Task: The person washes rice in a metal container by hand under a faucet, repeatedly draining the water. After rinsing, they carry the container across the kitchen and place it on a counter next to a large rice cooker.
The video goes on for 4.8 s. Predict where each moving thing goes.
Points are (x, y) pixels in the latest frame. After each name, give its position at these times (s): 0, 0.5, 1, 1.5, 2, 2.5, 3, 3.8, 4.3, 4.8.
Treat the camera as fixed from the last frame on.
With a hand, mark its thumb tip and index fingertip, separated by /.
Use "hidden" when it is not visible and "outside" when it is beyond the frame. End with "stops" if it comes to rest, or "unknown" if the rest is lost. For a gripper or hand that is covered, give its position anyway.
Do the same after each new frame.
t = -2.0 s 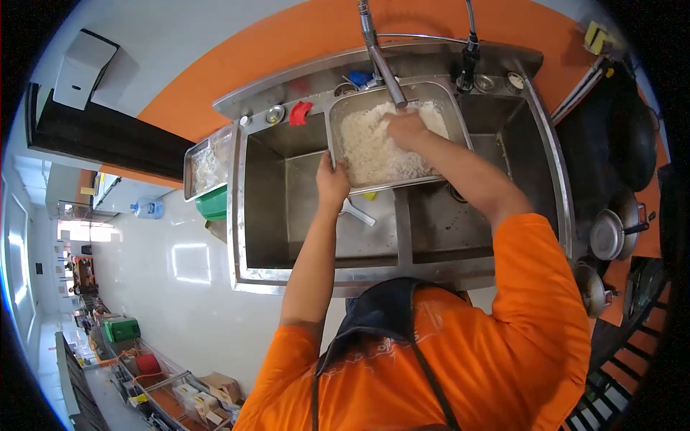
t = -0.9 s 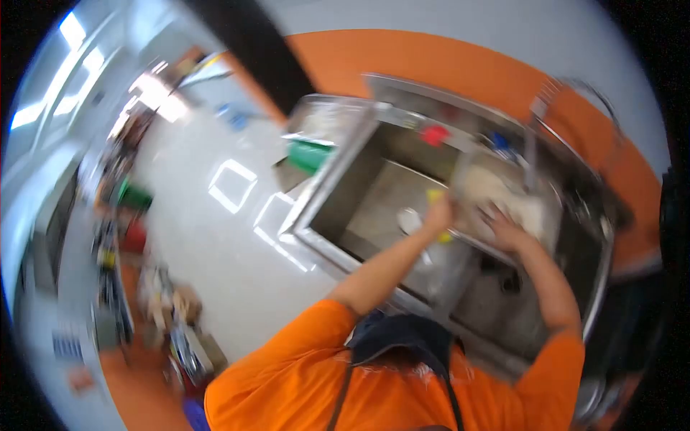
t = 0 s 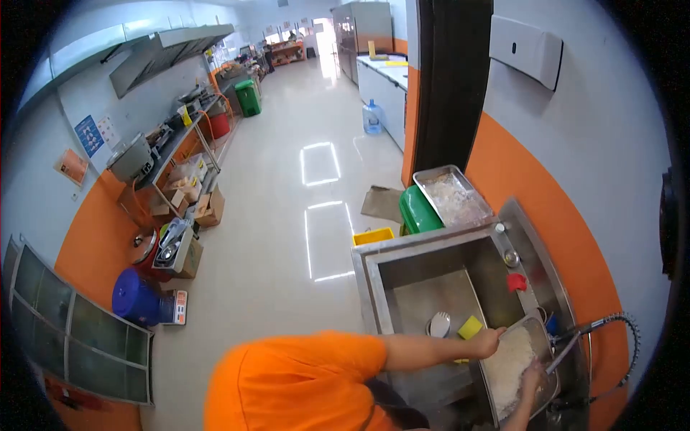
left hand: (493, 341)/(503, 327) (495, 341)/(502, 329) (494, 340)/(502, 332) (495, 341)/(502, 331) (494, 340)/(499, 333) (500, 342)/(503, 333) (504, 344)/(507, 333) stops
right hand: (528, 363)/(534, 361) (518, 363)/(521, 365) (515, 379)/(511, 391) (488, 376)/(508, 351) (528, 371)/(537, 371) (538, 347)/(536, 348) (518, 358)/(533, 358) (506, 348)/(507, 353) (516, 371)/(523, 366) (513, 366)/(517, 360)

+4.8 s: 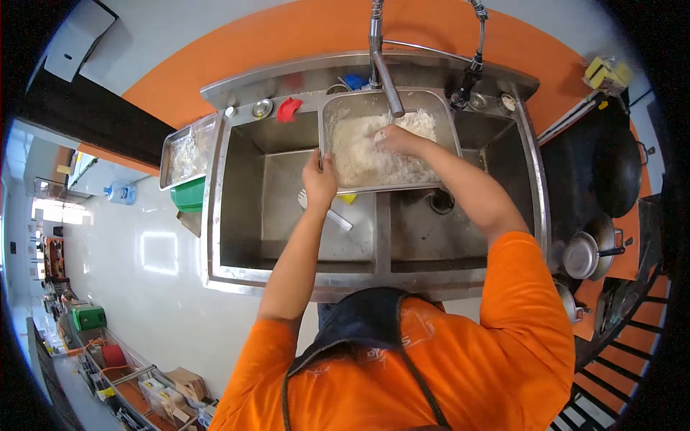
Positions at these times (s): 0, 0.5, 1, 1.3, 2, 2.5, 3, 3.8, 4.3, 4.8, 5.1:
rectangular metal pan of rice: (389, 140) (390, 142) (390, 142) (369, 150) (367, 145) (366, 148) (370, 150) (361, 160) (367, 156) (367, 158) (363, 160)
left hand: (327, 156)/(321, 151) (330, 154)/(320, 150) (329, 162)/(326, 161) (321, 157)/(320, 153) (321, 159)/(317, 151) (322, 160)/(318, 153) (327, 161)/(330, 160) (319, 168)/(318, 164) (324, 162)/(322, 159) (325, 165)/(321, 163) (324, 171)/(308, 159)
right hand: (371, 149)/(369, 139) (388, 150)/(404, 154) (366, 170)/(361, 148) (397, 129)/(399, 113) (371, 164)/(351, 152) (390, 109)/(391, 109) (386, 121)/(384, 105) (380, 102)/(380, 106) (380, 106)/(369, 104) (376, 119)/(370, 113) (383, 103)/(380, 97)

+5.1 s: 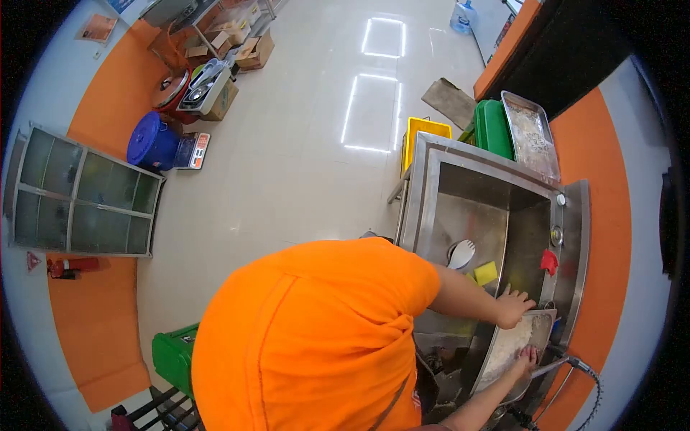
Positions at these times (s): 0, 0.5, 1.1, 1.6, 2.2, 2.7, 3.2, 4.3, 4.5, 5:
right hand: (529, 348)/(533, 345) (517, 359)/(530, 351) (515, 354)/(511, 350) (519, 353)/(510, 352) (496, 357)/(507, 347) (512, 356)/(508, 359) (524, 337)/(519, 336) (531, 355)/(526, 357) (538, 349)/(530, 350) (529, 349)/(527, 349)

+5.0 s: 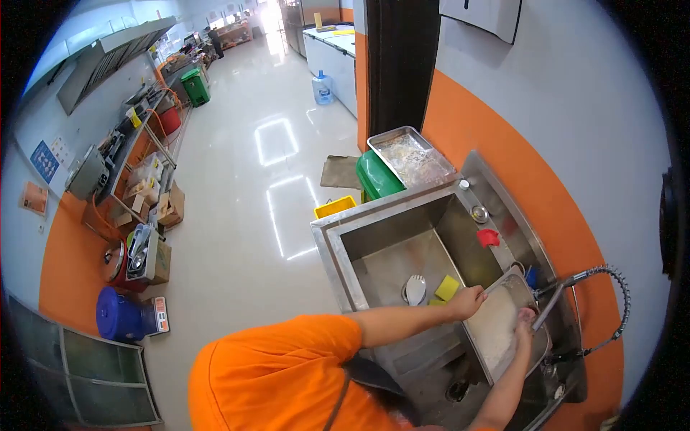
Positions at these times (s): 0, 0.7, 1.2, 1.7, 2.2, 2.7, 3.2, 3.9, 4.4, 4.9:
right hand: (525, 310)/(525, 311) (528, 311)/(528, 307) (517, 321)/(520, 311) (517, 325)/(518, 333) (520, 310)/(520, 317) (513, 300)/(511, 305) (486, 299)/(486, 303) (512, 335)/(520, 332) (509, 337)/(511, 343) (474, 312)/(491, 306)

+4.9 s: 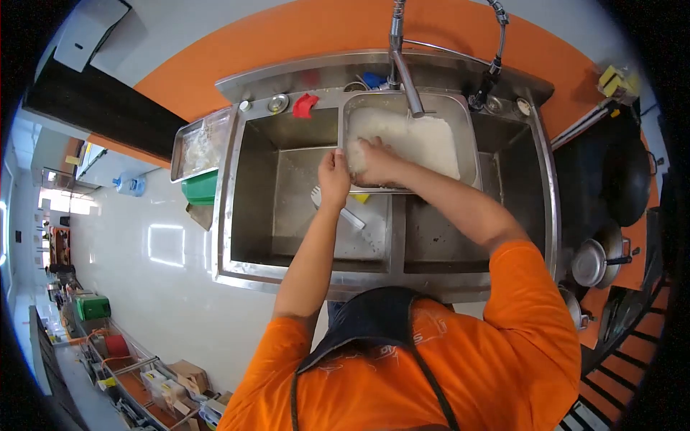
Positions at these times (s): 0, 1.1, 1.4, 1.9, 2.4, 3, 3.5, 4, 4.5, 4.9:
right hand: (355, 171)/(363, 146) (396, 125)/(401, 117) (380, 135)/(387, 129) (354, 129)/(357, 131) (415, 172)/(397, 154) (412, 165)/(411, 157) (403, 151)/(399, 135) (435, 170)/(425, 162) (385, 147)/(391, 134) (449, 166)/(422, 149)

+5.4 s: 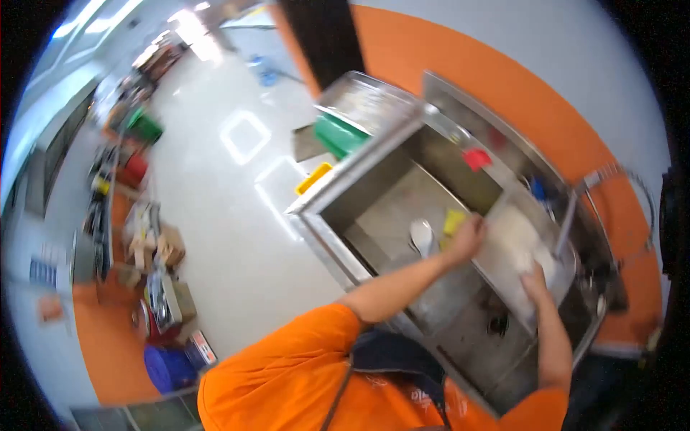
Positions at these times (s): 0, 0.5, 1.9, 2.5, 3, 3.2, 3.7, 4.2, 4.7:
right hand: (522, 275)/(524, 258) (528, 275)/(531, 267) (484, 274)/(497, 240) (522, 269)/(530, 260) (532, 241)/(538, 233) (537, 230)/(537, 235) (532, 238)/(536, 237) (515, 246)/(522, 240) (490, 258)/(490, 248)

